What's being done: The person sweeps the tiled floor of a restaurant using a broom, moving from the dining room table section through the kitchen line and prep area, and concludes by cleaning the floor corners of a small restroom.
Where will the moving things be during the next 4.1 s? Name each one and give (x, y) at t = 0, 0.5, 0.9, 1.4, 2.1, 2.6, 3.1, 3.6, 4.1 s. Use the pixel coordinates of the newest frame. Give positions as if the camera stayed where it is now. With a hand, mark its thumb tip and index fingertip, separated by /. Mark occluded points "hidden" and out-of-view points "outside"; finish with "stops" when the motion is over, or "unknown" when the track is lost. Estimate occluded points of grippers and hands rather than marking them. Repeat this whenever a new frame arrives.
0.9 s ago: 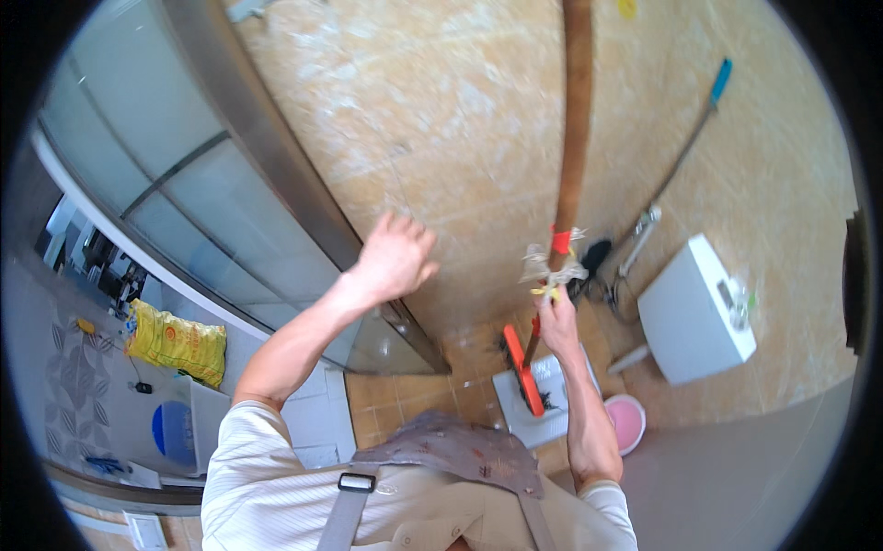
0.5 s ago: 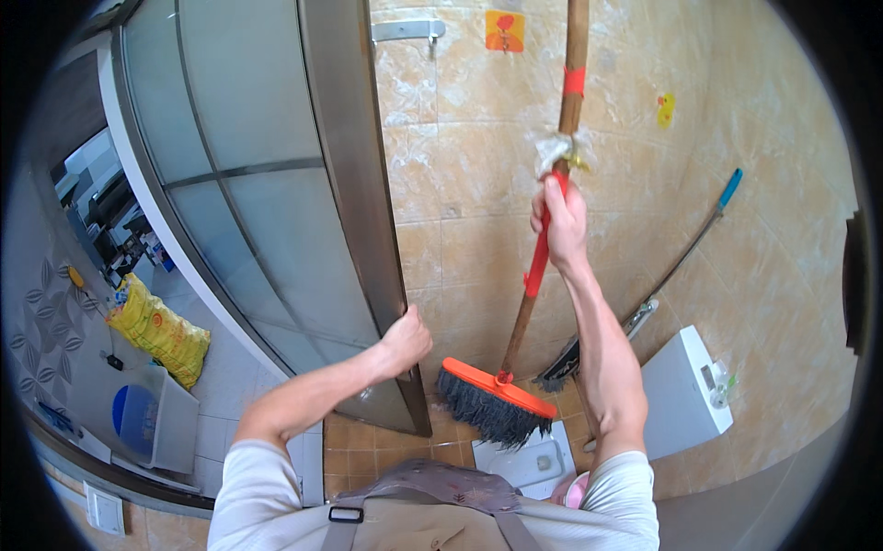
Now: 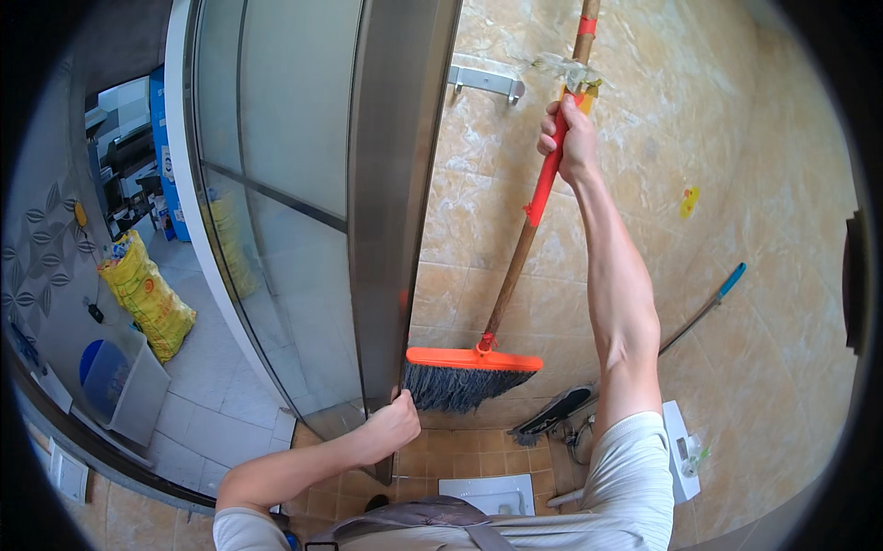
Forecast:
orange broom with wooden handle: (541, 197) (514, 222) (514, 262) (525, 208) (501, 228) (495, 246) (490, 221) stops
metal-framed frosted glass door: (310, 234) (309, 246) (311, 237) (327, 234) (325, 240) (327, 230) (323, 268) (345, 287) (345, 287)
left hand: (398, 426)/(394, 415) (391, 433)/(390, 422) (403, 418)/(400, 409) (409, 412)/(405, 403) (411, 415)/(406, 406) (422, 400)/(416, 393) (427, 337)/(423, 338) (479, 407)/(482, 399) (441, 498)/(436, 496)
right hand: (568, 97)/(551, 111) (523, 138)/(518, 154) (525, 189)/(520, 203) (537, 121)/(529, 137) (512, 150)/(507, 166) (497, 191)/(496, 197) (506, 417)/(511, 413) (639, 465)/(656, 459) (668, 452)/(677, 446)

